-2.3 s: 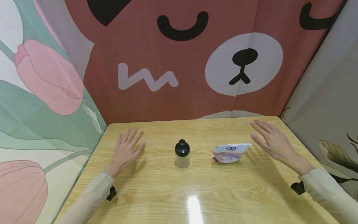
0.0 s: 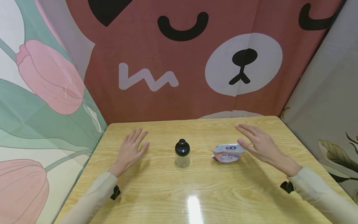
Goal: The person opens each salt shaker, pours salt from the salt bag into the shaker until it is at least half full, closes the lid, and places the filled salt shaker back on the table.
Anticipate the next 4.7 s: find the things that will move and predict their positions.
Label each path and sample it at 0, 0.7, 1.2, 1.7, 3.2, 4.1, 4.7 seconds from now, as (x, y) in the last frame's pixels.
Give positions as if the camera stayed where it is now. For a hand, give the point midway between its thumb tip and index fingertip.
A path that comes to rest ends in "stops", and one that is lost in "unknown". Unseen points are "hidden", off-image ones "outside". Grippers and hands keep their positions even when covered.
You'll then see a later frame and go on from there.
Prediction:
right hand: (239, 135) (237, 137) (234, 138) (231, 137) (223, 138) (218, 139) (214, 141)

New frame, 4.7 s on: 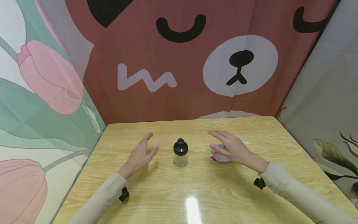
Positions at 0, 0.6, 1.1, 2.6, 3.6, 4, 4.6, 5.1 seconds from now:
right hand: (211, 140) (210, 140) (206, 140) (197, 143) (189, 144) (185, 144) (183, 142) (182, 143)

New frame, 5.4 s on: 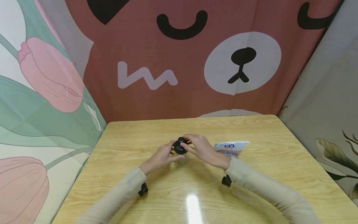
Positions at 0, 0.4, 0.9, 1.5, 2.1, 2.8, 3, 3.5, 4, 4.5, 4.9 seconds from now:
black shaker lid: (181, 143) (181, 143) (181, 143) (182, 143) (181, 143) (183, 142) (182, 143) (183, 144) (184, 146) (187, 150) (188, 151)
right hand: (182, 142) (182, 142) (183, 142) (183, 141) (183, 142) (185, 141) (185, 142) (185, 143) (187, 144) (190, 148) (191, 150)

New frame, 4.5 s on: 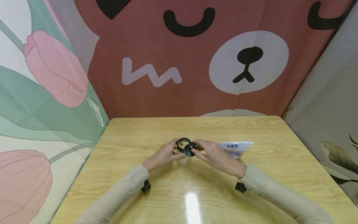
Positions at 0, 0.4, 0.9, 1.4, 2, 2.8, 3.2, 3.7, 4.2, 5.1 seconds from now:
black shaker lid: (190, 149) (191, 150) (192, 153) (194, 156) (196, 160) (198, 167) (199, 170) (201, 173) (202, 176) (204, 178)
right hand: (194, 147) (194, 149) (195, 152) (197, 155) (199, 158) (201, 165) (202, 168) (203, 171) (205, 175) (207, 177)

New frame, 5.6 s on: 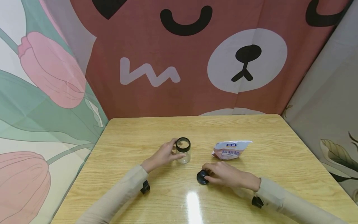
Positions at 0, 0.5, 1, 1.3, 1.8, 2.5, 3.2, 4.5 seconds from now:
left hand: (184, 149) (185, 148) (185, 149) (185, 149) (186, 148) (185, 146) (185, 143) (191, 140)
right hand: (205, 175) (205, 174) (207, 171) (207, 170) (207, 169) (210, 169) (209, 170) (216, 161)

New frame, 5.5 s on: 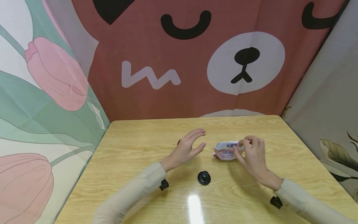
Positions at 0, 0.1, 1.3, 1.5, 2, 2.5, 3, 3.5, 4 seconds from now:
right hand: (239, 147) (241, 146) (237, 152) (235, 153) (235, 155) (233, 155) (231, 156) (230, 154) (229, 151)

